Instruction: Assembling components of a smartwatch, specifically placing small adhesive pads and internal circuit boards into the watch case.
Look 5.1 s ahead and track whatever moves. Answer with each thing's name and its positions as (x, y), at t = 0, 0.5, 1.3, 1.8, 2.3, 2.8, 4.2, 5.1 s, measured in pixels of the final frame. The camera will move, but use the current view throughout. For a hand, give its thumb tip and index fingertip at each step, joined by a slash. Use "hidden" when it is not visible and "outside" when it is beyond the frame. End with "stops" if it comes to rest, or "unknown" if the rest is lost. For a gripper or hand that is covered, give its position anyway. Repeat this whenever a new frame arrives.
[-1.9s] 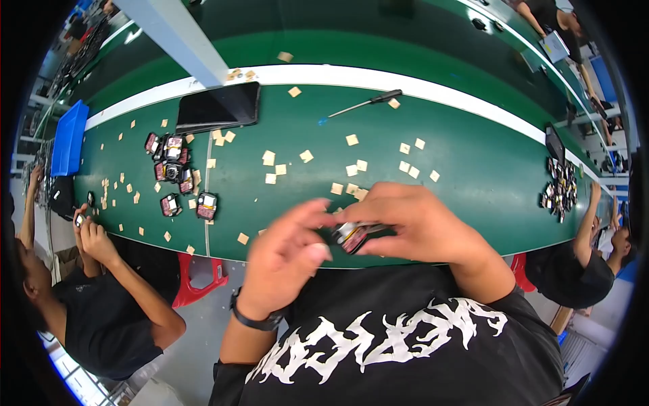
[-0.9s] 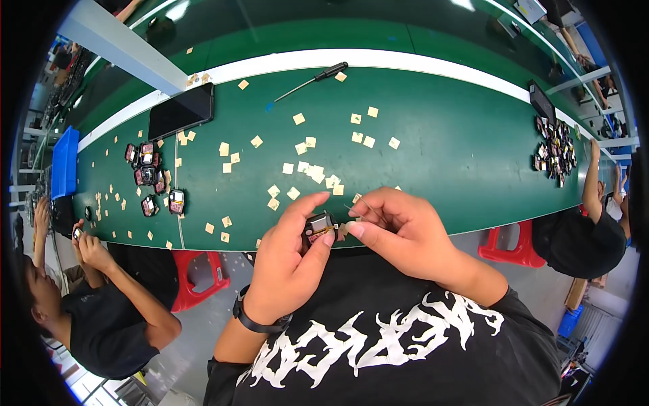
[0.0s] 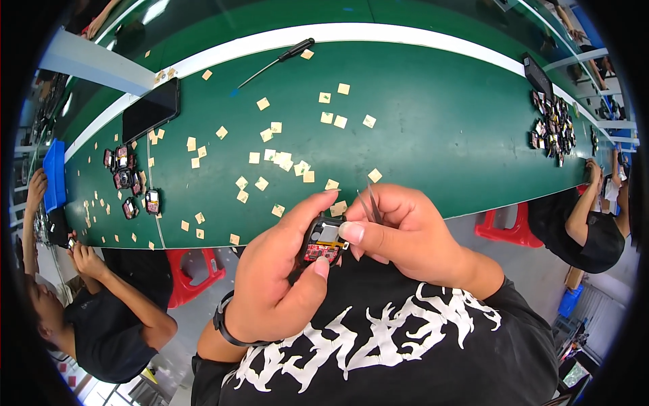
metal tweezers: (371, 206) hidden hidden (355, 160) (357, 169) (359, 187) (366, 203) (375, 204)
black smartwatch case with circuit board: (326, 240) (259, 155) (228, 109) stops
black smartwatch case with circuit board: hidden (486, 167) (421, 167) (298, 163) (314, 173) (316, 175) (323, 197) (337, 201)
left hand: (318, 263)/(323, 198) (260, 160)/(255, 141) (381, 181)/(384, 153) (302, 173)/(301, 145) (311, 182)/(312, 155) (313, 180)/(328, 168) (321, 202)/(337, 197) (336, 209)/(342, 203)
right hand: (351, 231)/(350, 233) (471, 159)/(478, 157) (416, 181)/(428, 149) (361, 186)/(358, 182) (353, 195)/(366, 191) (350, 204)/(368, 197) (360, 219)/(377, 207) (359, 213)/(359, 201)

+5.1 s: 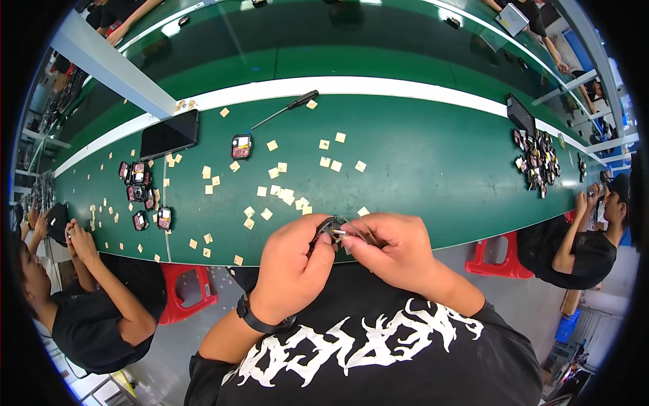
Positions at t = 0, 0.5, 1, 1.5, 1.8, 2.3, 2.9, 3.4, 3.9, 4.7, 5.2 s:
metal tweezers: (360, 234) (363, 229) (364, 215) (366, 223) (361, 219) (353, 247) (344, 266) (353, 270) (370, 230) (376, 233) hidden
black smartwatch case with circuit board: (329, 230) (331, 231) (332, 239) (330, 241) (325, 242) (324, 235) (321, 241) (325, 244) (331, 250) (333, 250) (148, 213)
left hand: (327, 237)/(333, 233) (328, 246)/(339, 229) (328, 249)/(341, 241) (329, 249)/(341, 235) (326, 249)/(337, 230) (326, 246)/(335, 221) (318, 245)/(332, 228) (321, 250)/(335, 234) (337, 260)/(331, 238) (319, 264)/(332, 232) (145, 224)/(137, 210)
right hand: (346, 241)/(346, 232) (339, 238)/(349, 235) (335, 240)/(339, 227) (337, 236)/(337, 228) (334, 237)/(336, 225) (344, 244)/(338, 225) (335, 265)/(333, 234) (339, 271)/(337, 238) (343, 242)/(347, 238) (354, 249)/(349, 238) (485, 186)/(483, 195)

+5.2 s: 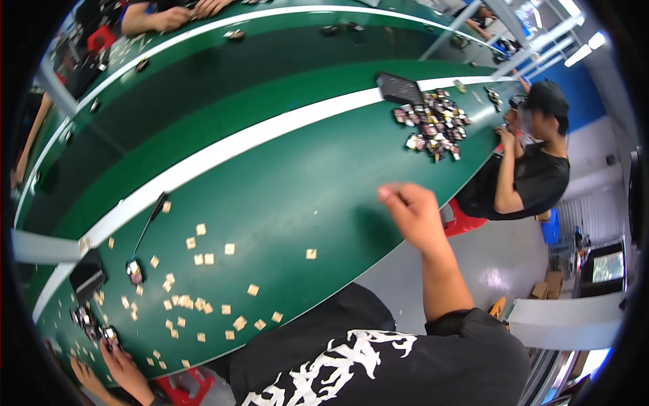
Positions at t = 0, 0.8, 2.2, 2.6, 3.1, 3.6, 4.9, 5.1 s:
pile of smartwatch cases: (433, 125) (436, 135) (297, 216) stops
black smartwatch case with circuit board: hidden hidden hidden (313, 276) (315, 279) (312, 277) (309, 292) (305, 293)
left hand: (113, 347)/(101, 337) (227, 311)/(222, 301) (312, 279)/(278, 232) (292, 284)/(255, 239) (269, 284)/(237, 250) (259, 294)/(238, 266) (303, 303)/(298, 282) (297, 306)/(293, 283)
right hand: (382, 195)/(386, 202) (438, 125)/(436, 115) (269, 209)/(267, 184) (427, 189)/(409, 184) (312, 296)/(319, 262) (312, 293)/(315, 265) (315, 310)/(318, 286) (316, 316)/(316, 288)

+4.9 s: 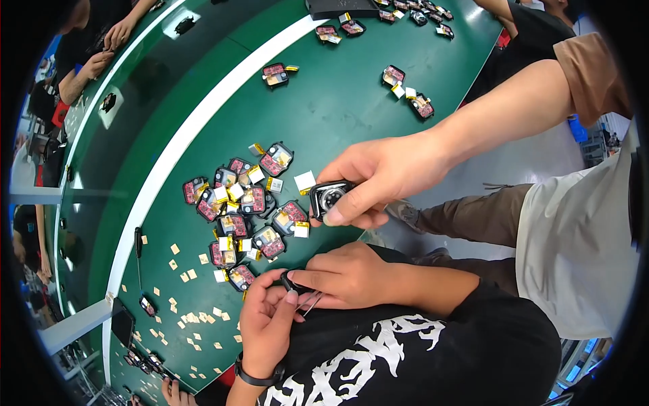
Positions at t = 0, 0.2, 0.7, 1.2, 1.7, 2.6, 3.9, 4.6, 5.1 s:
metal tweezers: (310, 302) (310, 308) (315, 307) (316, 325) (516, 321) (309, 299) (251, 320) (264, 332) (255, 334)
black smartwatch case with circuit board: (294, 282) (289, 286) (294, 299) (285, 301) (273, 302) (255, 309) (234, 326) (232, 333) (236, 338)
left hand: (293, 296)/(283, 272) (287, 300)/(276, 276) (286, 308)/(275, 286) (289, 307)/(275, 286) (266, 310)/(259, 289) (267, 316)/(250, 296) (237, 331)/(218, 308) (237, 340)/(223, 309) (240, 345)/(230, 317)
right hand: (306, 300)/(298, 276) (308, 307)/(294, 281) (310, 313)/(293, 279) (310, 310)/(295, 290) (431, 371)/(423, 381) (292, 313)/(336, 303) (256, 335)/(263, 322) (265, 337)/(267, 327) (275, 333)/(265, 333)

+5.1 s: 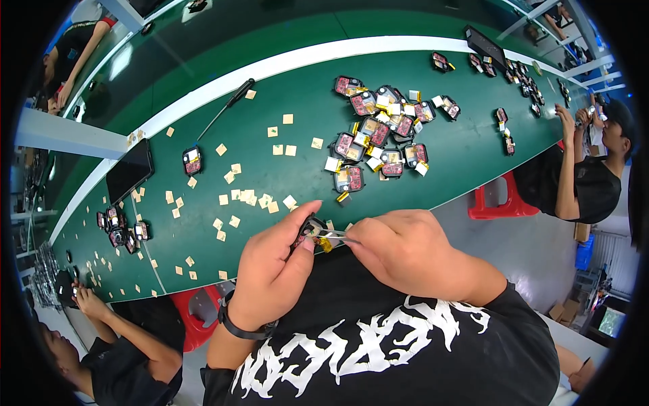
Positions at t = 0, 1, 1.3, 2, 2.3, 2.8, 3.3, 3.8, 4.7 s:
metal tweezers: (338, 236) (333, 225) (327, 222) (320, 208) (320, 212) hidden hidden hidden hidden
black smartwatch case with circuit board: (310, 233) (300, 230) (299, 230) (290, 236) (287, 237) (276, 239) (155, 251) (136, 265) (135, 267)
black smartwatch case with circuit board: (508, 145) (508, 145) (508, 145) (508, 145) (508, 145) (508, 145) (508, 145) (511, 140) (421, 191)
left hand: (308, 243)/(317, 207) (301, 238)/(304, 205) (301, 242)/(305, 211) (297, 247)/(297, 222) (291, 246)/(292, 227) (269, 253)/(272, 225) (151, 254)/(147, 249) (136, 250)/(125, 253) (328, 244)/(329, 203)
right hand: (357, 244)/(358, 235) (321, 238)/(323, 229) (316, 237)/(318, 228) (299, 236)/(304, 227) (298, 234)/(302, 236) (362, 189)/(361, 182) (492, 144)/(506, 136) (491, 133)/(517, 126) (412, 212)/(429, 166)

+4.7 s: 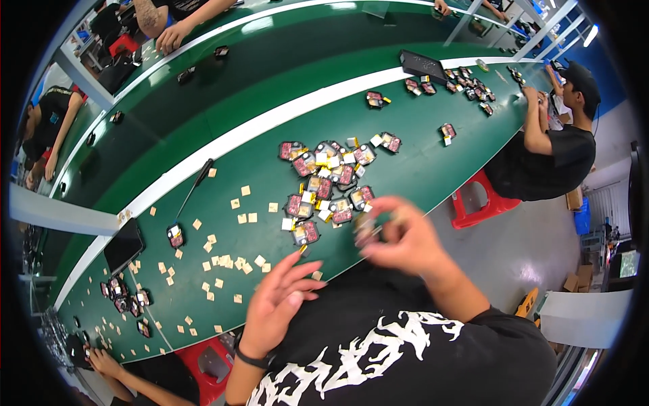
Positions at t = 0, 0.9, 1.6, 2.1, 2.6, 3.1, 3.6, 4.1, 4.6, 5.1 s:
metal tweezers: hidden (285, 272) (285, 280) (290, 272) (289, 265) (290, 255) (289, 272) hidden hidden hidden
black smartwatch case with circuit board: (365, 231) (244, 287) (235, 293) (234, 294) (236, 292) (236, 301) (225, 317) (203, 303) (165, 296) (158, 301)
black smartwatch case with circuit board: hidden (363, 197) (363, 197) (363, 197) (363, 197) (363, 197) (363, 197) (363, 197) (373, 197) (278, 287)
left hand: (297, 290)/(293, 255) (266, 284)/(252, 264) (267, 287)/(261, 259) (268, 284)/(262, 263) (272, 287)/(265, 261) (271, 290)/(267, 263) (271, 313)/(269, 277) (213, 304)/(203, 289) (154, 295)/(139, 288) (278, 293)/(257, 267)
right hand: (369, 248)/(375, 204) (284, 287)/(293, 280) (290, 285)/(269, 273) (288, 280)/(284, 272) (280, 278)/(284, 273) (275, 280)/(286, 276) (273, 295)/(283, 293) (333, 248)/(335, 226) (373, 210)/(380, 183) (281, 296)/(266, 279)

